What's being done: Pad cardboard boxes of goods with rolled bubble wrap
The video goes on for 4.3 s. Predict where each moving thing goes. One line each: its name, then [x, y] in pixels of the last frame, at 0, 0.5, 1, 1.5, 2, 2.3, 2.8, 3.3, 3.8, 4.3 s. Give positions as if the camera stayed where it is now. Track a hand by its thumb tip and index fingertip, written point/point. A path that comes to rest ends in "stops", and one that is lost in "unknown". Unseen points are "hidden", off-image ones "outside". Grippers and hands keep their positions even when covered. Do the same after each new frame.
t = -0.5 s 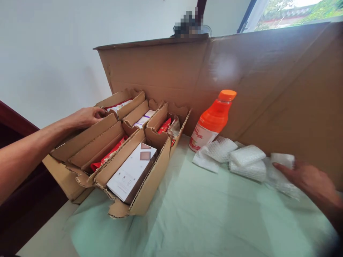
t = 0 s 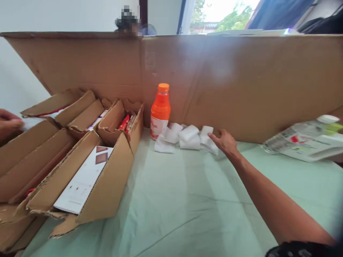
bubble wrap sheet: hidden [181, 212] [179, 208] [180, 211] [181, 223] [185, 212] [190, 135] [187, 136] [179, 144] [179, 144]
cardboard box with white package: [88, 178] [88, 178] [88, 178] [88, 178] [88, 178] [88, 178] [88, 178] [88, 178] [88, 178] [85, 230]
right hand: [210, 134]/[215, 135] [201, 164]/[182, 156] [199, 202]/[197, 189] [190, 188]/[191, 182] [186, 214]/[183, 200] [194, 204]/[188, 198] [197, 118]/[191, 113] [182, 140]/[181, 133] [131, 157]/[117, 141] [152, 230]/[139, 230]

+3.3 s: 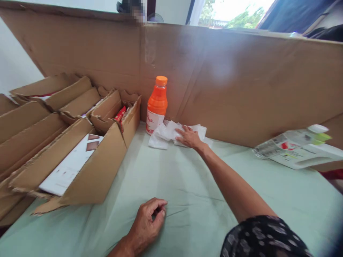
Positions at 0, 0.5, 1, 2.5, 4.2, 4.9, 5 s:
bubble wrap sheet: [182, 133] [170, 137] [170, 137] [185, 133] hidden outside [188, 255]
cardboard box with white package: [78, 166] [78, 166] [68, 210] [201, 163] stops
left hand: [162, 210]/[168, 207] [94, 229]/[99, 216] unknown
right hand: [177, 137]/[177, 129] [123, 147]/[109, 130] [133, 214]/[120, 213] [203, 130]/[205, 131] [263, 173]/[262, 173] [208, 242]/[205, 239] [207, 238]/[204, 236]

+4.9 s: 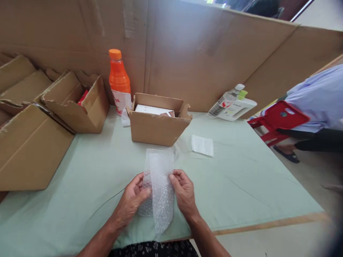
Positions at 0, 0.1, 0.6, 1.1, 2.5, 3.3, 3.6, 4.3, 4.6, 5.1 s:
small bubble wrap strip: [203, 146] [203, 146] [203, 146] [203, 144] [146, 181] [146, 181] [145, 180] [148, 146] stops
bubble wrap sheet: [159, 187] [159, 185] [136, 179] [99, 156] [99, 156] [102, 152] [100, 155] [140, 193] [146, 192] [145, 194]
left hand: [149, 186]/[151, 171] [147, 187]/[148, 173] [134, 181]/[129, 172] [95, 169]/[80, 155] [133, 159]/[128, 147] [108, 148]/[105, 141] [97, 161]/[92, 164] [130, 198]/[124, 183] [136, 204]/[128, 184] [135, 204]/[135, 193]
right hand: [171, 173]/[171, 174] [171, 172]/[171, 173] [185, 162]/[184, 157] [212, 149]/[209, 149] [179, 146]/[181, 140] [172, 141]/[172, 138] [153, 152]/[154, 153] [148, 162]/[146, 155] [150, 165]/[151, 155] [150, 174]/[145, 168]

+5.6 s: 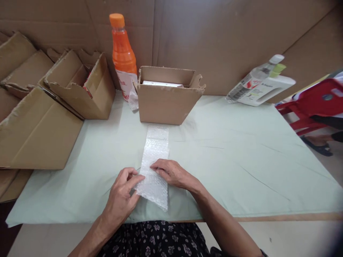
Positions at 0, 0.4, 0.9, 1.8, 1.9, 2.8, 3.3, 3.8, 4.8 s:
small bubble wrap strip: [158, 133] [158, 141] [158, 143] [157, 145] [158, 145] [157, 148] [155, 141] [150, 144] [163, 142]
bubble wrap sheet: [154, 178] [157, 164] [156, 164] [155, 164] [155, 164] [157, 158] [155, 149] [150, 146] [163, 143]
left hand: [137, 188]/[145, 178] [147, 163]/[148, 160] [146, 160]/[145, 148] [152, 176]/[151, 181] [151, 175]/[151, 180] [148, 160]/[152, 149] [150, 145]/[150, 136] [146, 153]/[144, 144] [159, 141]/[153, 132]
right hand: [159, 170]/[150, 169] [173, 157]/[168, 155] [164, 165]/[160, 161] [163, 166]/[159, 162] [163, 166]/[159, 161] [162, 162]/[159, 156] [162, 157]/[158, 148] [157, 152]/[154, 144] [170, 149]/[166, 142]

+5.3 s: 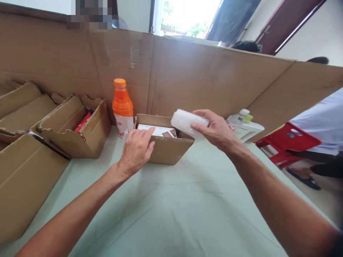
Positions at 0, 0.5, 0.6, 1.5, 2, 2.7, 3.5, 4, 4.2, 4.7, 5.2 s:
small bubble wrap strip: [189, 124] [188, 134] [189, 134] [185, 135] [185, 137] [183, 133] [181, 135] [179, 136] [178, 137] [178, 134] [180, 136]
bubble wrap sheet: [189, 124] [188, 134] [189, 134] [185, 135] [185, 137] [183, 133] [181, 135] [179, 136] [178, 137] [178, 134] [180, 136]
left hand: [152, 141]/[155, 128] [152, 144]/[153, 147] [156, 144]/[152, 151] [159, 141]/[168, 140] [159, 141]/[169, 140] [158, 140]/[168, 140] [157, 140]/[168, 140] [157, 140]/[167, 140] [157, 140]/[167, 140] [157, 140]/[167, 141] [155, 133]/[161, 130]
right hand: [193, 124]/[191, 117] [193, 129]/[189, 129] [192, 129]/[189, 130] [185, 130]/[180, 130] [182, 133]/[177, 132] [184, 134]/[182, 126] [179, 130]/[178, 128] [183, 137]/[179, 132] [179, 137]/[177, 135] [180, 135]/[179, 131] [190, 139]/[185, 136]

